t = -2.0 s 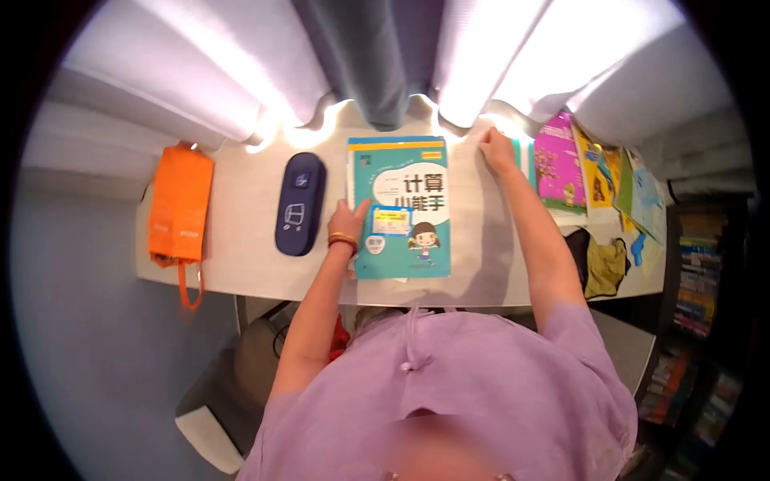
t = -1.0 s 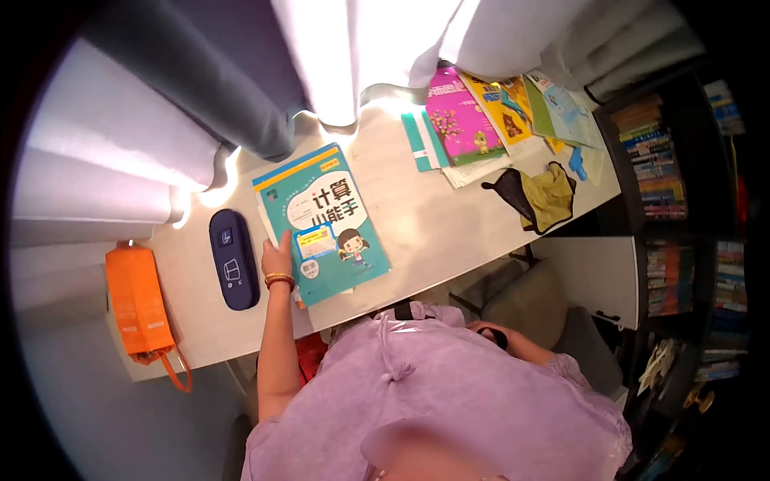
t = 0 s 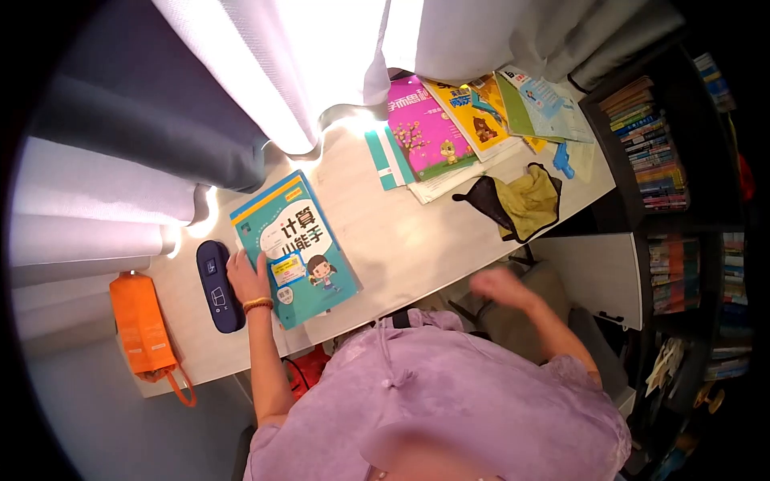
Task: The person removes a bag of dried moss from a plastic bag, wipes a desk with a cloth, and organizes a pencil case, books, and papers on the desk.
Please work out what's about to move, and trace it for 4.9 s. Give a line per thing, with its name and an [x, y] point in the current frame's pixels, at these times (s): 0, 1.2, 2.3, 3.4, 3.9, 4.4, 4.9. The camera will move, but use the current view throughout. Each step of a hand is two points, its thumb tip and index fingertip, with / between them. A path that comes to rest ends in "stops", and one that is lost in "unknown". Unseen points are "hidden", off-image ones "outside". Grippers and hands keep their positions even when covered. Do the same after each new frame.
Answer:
stack of workbooks with teal math cover: [295, 250] [317, 225] stops
pink workbook with teal booklet: [426, 130] [416, 179] [421, 177] [404, 164] hidden hidden hidden
yellow Spark workbook: [474, 115] [469, 108] [397, 227] [344, 211] [286, 254] [285, 252] [284, 247]
small dark metallic stationery item: hidden hidden [499, 139] [499, 139] [499, 139] [495, 137] [479, 153]
left hand: [259, 257]/[240, 252] [393, 222]/[389, 221] [373, 237]/[379, 236] [311, 233]/[287, 218] [266, 270]/[243, 265] [263, 275]/[238, 272] [312, 315]/[305, 306]
right hand: [476, 288]/[474, 288] [478, 145]/[474, 140] [449, 226]/[453, 210] [386, 227]/[391, 205] [367, 208]/[371, 205] [497, 142]/[502, 138] [468, 138]/[467, 133]

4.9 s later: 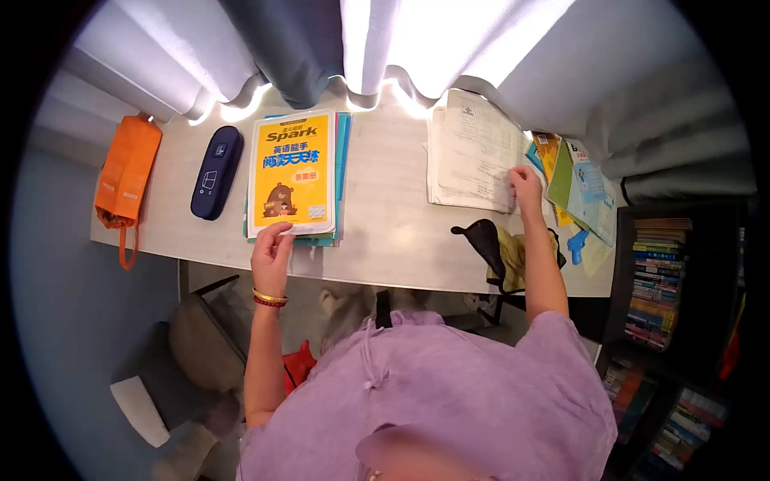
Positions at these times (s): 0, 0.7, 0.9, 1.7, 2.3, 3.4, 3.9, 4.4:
small dark metallic stationery item: [511, 192] [296, 272] [218, 409] [259, 464] hidden hidden hidden hidden
yellow-green and black cloth: [505, 255] [505, 255] [505, 255] [505, 255] [505, 255] [521, 259] [460, 271] [568, 275]
left hand: [285, 237]/[284, 224] [234, 391]/[238, 385] [218, 417]/[219, 406] [257, 468]/[260, 467] [241, 443]/[241, 442] [347, 299]/[352, 297] [381, 195]/[384, 195] [428, 163]/[422, 161]
right hand: [510, 174]/[512, 170] [294, 273]/[294, 265] [218, 408]/[217, 406] [214, 412]/[216, 411] [251, 415]/[254, 412] [516, 255]/[544, 239] [446, 282]/[455, 266] [569, 266]/[577, 250]

